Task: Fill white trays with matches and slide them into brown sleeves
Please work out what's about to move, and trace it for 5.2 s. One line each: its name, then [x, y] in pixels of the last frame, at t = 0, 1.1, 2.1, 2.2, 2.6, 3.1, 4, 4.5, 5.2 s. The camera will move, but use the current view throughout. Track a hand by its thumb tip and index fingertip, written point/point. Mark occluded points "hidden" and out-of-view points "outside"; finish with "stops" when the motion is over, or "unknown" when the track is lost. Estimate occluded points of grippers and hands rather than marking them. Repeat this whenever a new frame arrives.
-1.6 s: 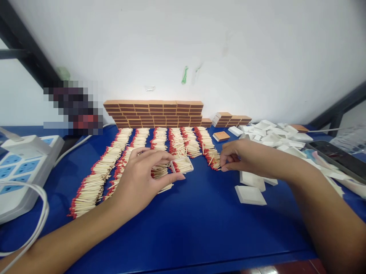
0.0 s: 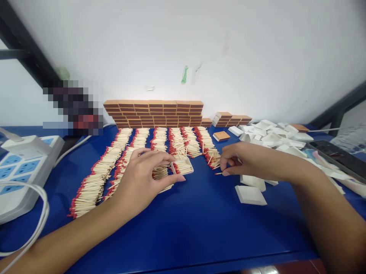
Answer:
white tray filled with matches: [183, 166] [185, 173] [183, 167] [184, 167] [184, 168] [185, 169] [181, 172] [181, 175] [183, 166]
red-tipped match: [220, 174] [187, 169] hidden hidden hidden hidden hidden hidden hidden
red-tipped match: hidden hidden [214, 166] [214, 166] [200, 159] [193, 156] hidden hidden hidden
left hand: [185, 179]/[174, 163] [188, 184]/[179, 167] [185, 179]/[175, 163] [185, 179]/[175, 163] [185, 179]/[176, 165] [187, 182]/[177, 167] [187, 184]/[179, 169] [189, 190]/[181, 170] [183, 176]/[174, 162]
right hand: [223, 173]/[226, 175] [191, 169]/[193, 170] [217, 165]/[216, 167] [215, 166]/[215, 168] [201, 162]/[206, 164] [197, 153]/[200, 157] [187, 176]/[188, 172] [185, 180]/[189, 182] [224, 141]/[217, 130]

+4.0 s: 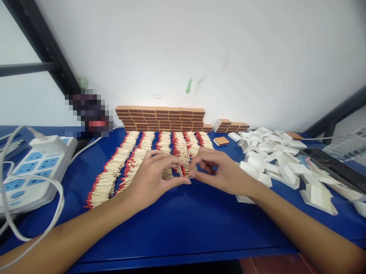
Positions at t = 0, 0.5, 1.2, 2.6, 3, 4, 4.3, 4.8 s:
brown matchbox sleeve: [221, 141] [221, 141] [221, 141] [190, 164] [186, 183] [221, 115] [244, 117] [243, 121]
left hand: [191, 182]/[184, 169] [192, 187]/[185, 169] [187, 175]/[179, 162] [190, 176]/[180, 160] [198, 214]/[181, 172] [197, 205]/[194, 199] [198, 206]/[189, 202] [214, 233]/[196, 224]
right hand: [190, 174]/[191, 172] [189, 178]/[192, 181] [224, 145]/[217, 135] [190, 175]/[184, 158] [189, 198]/[177, 176] [223, 118]/[225, 114] [243, 118]/[246, 116] [235, 124]/[238, 119]

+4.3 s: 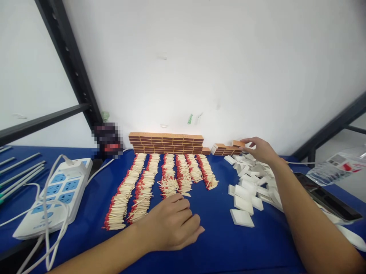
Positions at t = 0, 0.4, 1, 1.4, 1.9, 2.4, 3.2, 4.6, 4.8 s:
white cardboard tray: [242, 218] [242, 218] [242, 218] [242, 218] [243, 222] [195, 238] [193, 232] [175, 180] [175, 180]
left hand: [203, 227]/[196, 224] [216, 252]/[202, 244] unknown
right hand: [237, 145]/[240, 142] [231, 149]/[234, 144] [236, 146]/[236, 145] [231, 149]/[229, 148] [243, 229]/[240, 219] [196, 205]/[196, 200] [188, 196]/[192, 199] [193, 187]/[196, 188] [194, 186]/[197, 189]

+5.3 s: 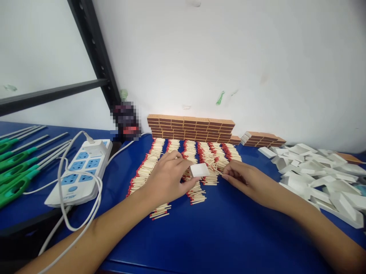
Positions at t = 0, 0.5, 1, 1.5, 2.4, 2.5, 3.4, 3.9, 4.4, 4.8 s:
white cardboard tray: [200, 170] [205, 172] [211, 176] [209, 168] [206, 164] [207, 165] [208, 166] [217, 173] [209, 166] [210, 167]
red-tipped match: [218, 171] [215, 170] [208, 176] hidden hidden hidden hidden hidden hidden hidden
left hand: [198, 178]/[195, 166] [200, 178]/[199, 167] [204, 184]/[204, 173] [202, 177]/[199, 165] [197, 175]/[195, 162] [196, 175]/[195, 162] [197, 175]/[196, 162] [204, 188]/[203, 171] [198, 176]/[195, 164] [199, 176]/[194, 165]
right hand: [223, 175]/[228, 181] [222, 171]/[222, 175] [217, 178]/[214, 180] [221, 175]/[218, 177] [217, 184]/[221, 188] [217, 185]/[221, 190] [220, 180]/[223, 185] [217, 176]/[216, 178] [217, 181]/[218, 184] [219, 181]/[223, 186]

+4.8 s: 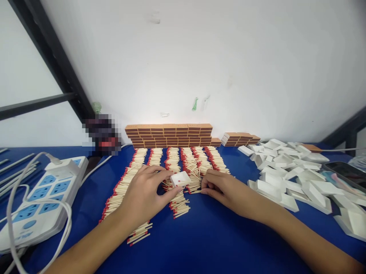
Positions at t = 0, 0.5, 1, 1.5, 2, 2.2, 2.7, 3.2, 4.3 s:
white cardboard tray: [181, 180] [180, 180] [181, 181] [186, 184] [181, 176] [181, 177] [190, 188] [190, 189] [189, 185]
pinch of red-tipped matches: [196, 193] [201, 197] [199, 198] [200, 193] [199, 196] [198, 196] [197, 183] [193, 192] hidden
left hand: [180, 187]/[175, 176] [180, 187]/[175, 175] [180, 187]/[175, 177] [183, 192]/[180, 179] [181, 182]/[174, 174] [182, 184]/[175, 175] [189, 197]/[183, 182] [189, 198]/[185, 183] [187, 192]/[182, 180]
right hand: [202, 188]/[206, 193] [208, 186]/[213, 192] [204, 195]/[208, 198] [207, 179]/[211, 185] [203, 193]/[207, 197] [203, 192]/[207, 197] [203, 183]/[205, 186] [202, 192]/[204, 194] [202, 187]/[199, 189]

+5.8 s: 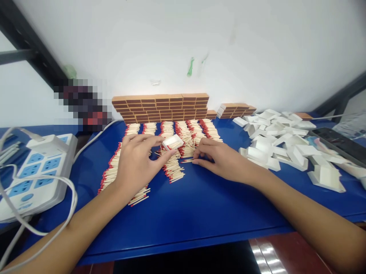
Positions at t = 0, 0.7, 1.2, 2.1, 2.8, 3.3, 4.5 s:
white cardboard tray: [173, 142] [174, 146] [175, 147] [185, 155] [175, 145] [175, 146] [176, 149]
pinch of red-tipped matches: [188, 161] [196, 163] [194, 164] [188, 155] hidden hidden hidden
left hand: [175, 150]/[166, 144] [175, 152]/[166, 146] [176, 153]/[167, 146] [185, 164]/[179, 153] [175, 152]/[168, 146] [176, 153]/[168, 146] [177, 156]/[170, 147]
right hand: [195, 158]/[197, 161] [201, 158]/[208, 162] [198, 162]/[203, 164] [195, 153]/[194, 154] [194, 158]/[195, 161] [196, 159]/[198, 163] [198, 156]/[201, 160]

